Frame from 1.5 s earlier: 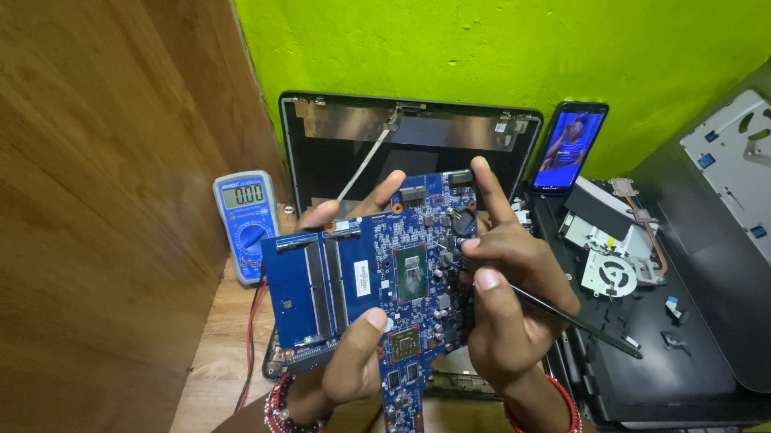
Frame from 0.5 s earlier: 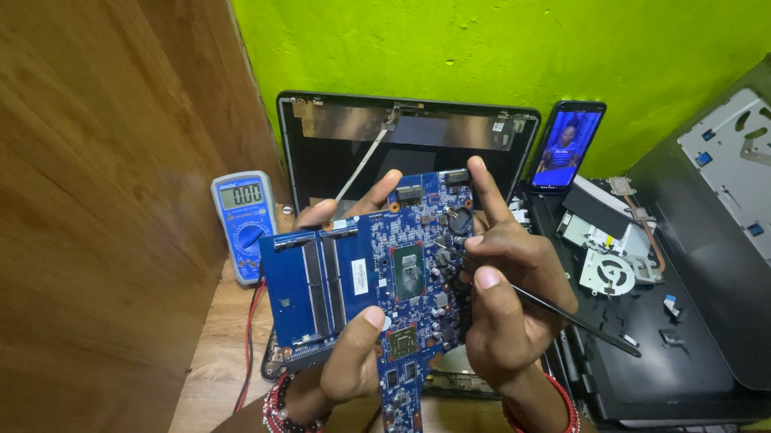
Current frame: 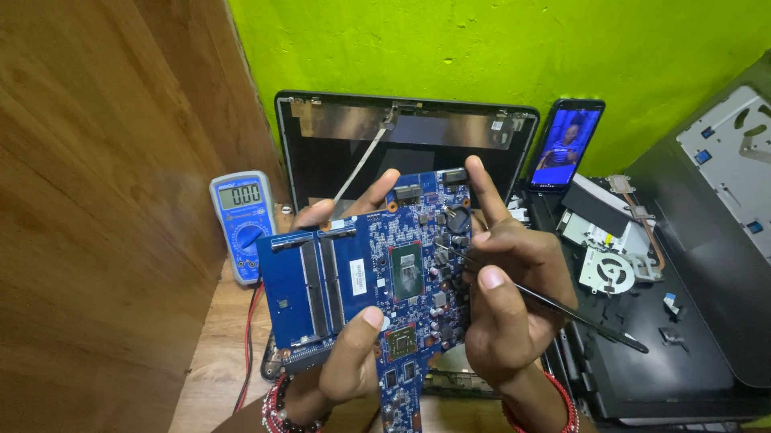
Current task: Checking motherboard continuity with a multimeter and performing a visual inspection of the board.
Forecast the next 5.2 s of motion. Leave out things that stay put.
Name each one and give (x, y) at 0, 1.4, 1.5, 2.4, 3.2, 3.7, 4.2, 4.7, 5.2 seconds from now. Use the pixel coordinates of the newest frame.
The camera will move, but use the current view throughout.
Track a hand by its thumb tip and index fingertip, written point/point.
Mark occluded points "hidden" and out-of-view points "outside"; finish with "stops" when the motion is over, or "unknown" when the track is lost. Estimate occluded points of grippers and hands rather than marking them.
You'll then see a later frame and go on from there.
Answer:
black tweezers: (545, 301) (521, 284) (521, 284) (521, 284) (518, 283) (525, 285) (523, 290) (517, 287) (516, 287)
left hand: (375, 309)/(334, 208) (380, 307)/(338, 205) (380, 309)/(338, 205) (380, 308)/(341, 207) (376, 302)/(340, 197) (372, 290)/(344, 191) (375, 297)/(345, 193) stops
right hand: (491, 270)/(479, 246) (482, 249)/(466, 241) (481, 250)/(466, 241) (484, 250)/(462, 245) (480, 251)/(461, 243) (464, 244)/(449, 239) (468, 246)/(452, 247) stops

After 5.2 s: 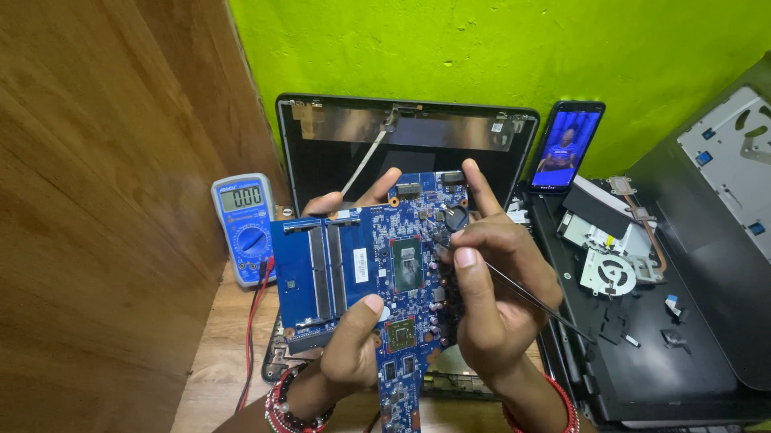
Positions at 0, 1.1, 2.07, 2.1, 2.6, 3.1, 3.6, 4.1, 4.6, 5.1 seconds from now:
blue laptop motherboard: (389, 265) (390, 265) (390, 262) (391, 262) (390, 262) (390, 262) (390, 261) (385, 254) (357, 241) (358, 243)
black tweezers: (516, 285) (513, 284) (513, 283) (514, 284) (513, 285) (511, 284) (510, 282) (511, 281) (477, 313) (482, 328)
left hand: (376, 297)/(343, 197) (378, 298)/(344, 197) (376, 298)/(345, 193) (376, 297)/(345, 192) (363, 283)/(346, 194) (360, 282)/(345, 194) (363, 279)/(347, 192) (348, 262)/(344, 179) (345, 279)/(336, 267) (354, 276)/(343, 266)
right hand: (472, 247)/(451, 245) (469, 247)/(452, 245) (467, 243)/(449, 243) (467, 243)/(449, 243) (467, 245)/(452, 245) (466, 246)/(452, 244) (466, 244)/(451, 243) (465, 242)/(450, 235) (426, 303)/(415, 289) (423, 321)/(410, 328)

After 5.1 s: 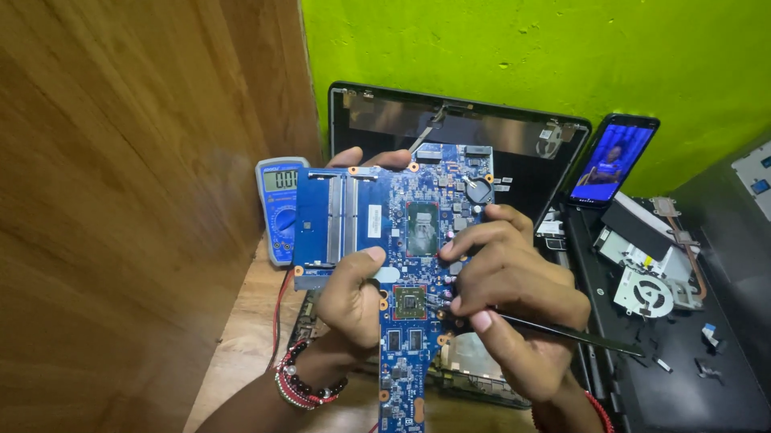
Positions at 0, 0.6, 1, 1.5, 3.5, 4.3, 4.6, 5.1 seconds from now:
left hand: (388, 268)/(379, 257) (393, 270)/(387, 260) (392, 271)/(408, 268) (394, 273)/(389, 263) (398, 266)/(445, 262) (396, 264)/(445, 255) (397, 262)/(446, 256) (384, 262)/(430, 230)

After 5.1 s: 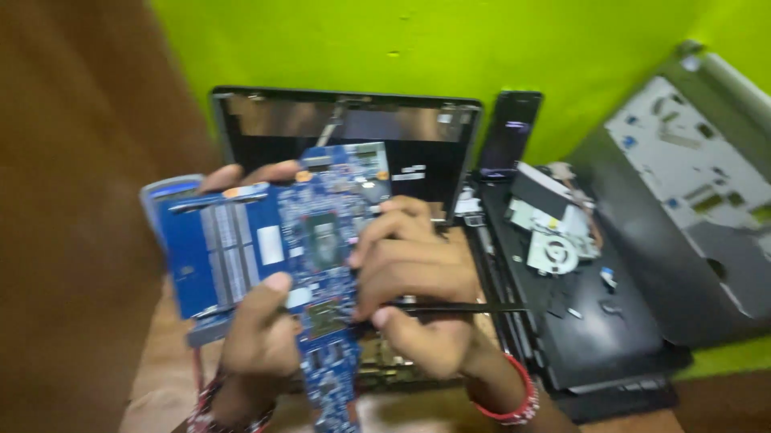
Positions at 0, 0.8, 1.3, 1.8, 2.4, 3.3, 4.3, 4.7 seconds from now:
blue laptop motherboard: (304, 245) (317, 241) (324, 243) (324, 245) (331, 246) (313, 261) (287, 246) (287, 244)
black tweezers: (428, 308) (437, 304) (444, 305) (464, 293) (481, 285) hidden (526, 182) (517, 193)
left hand: (286, 276)/(335, 232) (281, 277)/(261, 233) (278, 270)/(241, 196) (286, 272)/(266, 207) (336, 296)/(301, 260) (318, 281)/(309, 209) (306, 314)/(299, 278) (303, 315)/(302, 277)
right hand: (372, 309)/(359, 321) (387, 295)/(362, 293) (398, 287)/(369, 288) (423, 271)/(389, 271) (439, 251)/(408, 243) (511, 256)/(471, 202) (476, 173)/(516, 162) (478, 166)/(504, 155)

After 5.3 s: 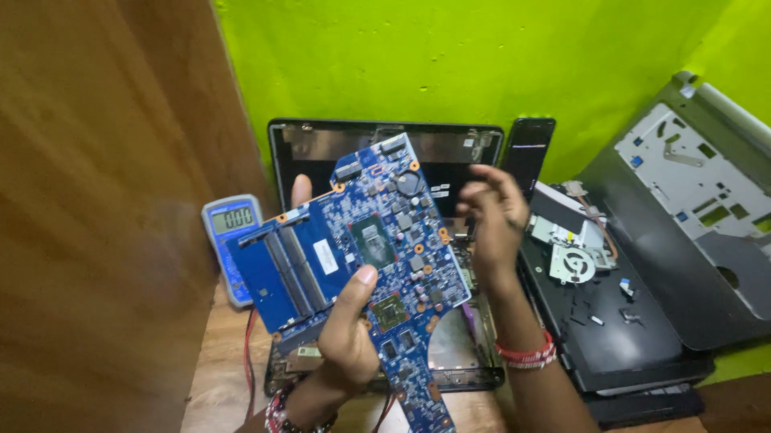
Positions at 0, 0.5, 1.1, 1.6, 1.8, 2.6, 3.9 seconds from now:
blue laptop motherboard: (355, 249) (332, 243) (346, 245) (335, 250) (344, 249) (365, 238) (366, 242)
black tweezers: (524, 225) (503, 256) (497, 256) (467, 276) (469, 273) (481, 268) (482, 275)
left hand: (377, 295)/(367, 264) (350, 268)/(339, 237) (353, 262)/(326, 226) (352, 269)/(356, 250) (364, 274)/(366, 253) (370, 255)/(395, 224) (366, 272)/(385, 250)
right hand: (481, 195)/(476, 172) (465, 232)/(476, 201) (454, 231)/(452, 213) (438, 247)/(424, 228) (444, 245)/(429, 229) (459, 240)/(442, 223) (465, 244)/(448, 214)

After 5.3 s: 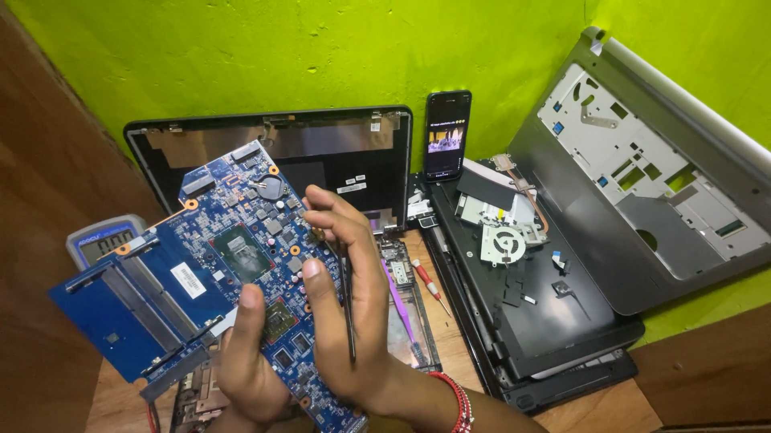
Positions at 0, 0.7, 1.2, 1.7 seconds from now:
blue laptop motherboard: (224, 266) (225, 263) (235, 261) (222, 244)
black tweezers: (347, 292) (350, 288) (361, 288) (372, 268)
left hand: (250, 287)/(276, 245) (250, 278)/(288, 250) (259, 278)/(302, 248) (226, 260)/(247, 217)
right hand: (313, 261)/(301, 214) (314, 256)/(305, 214) (339, 246)/(324, 208) (326, 237)/(311, 203)

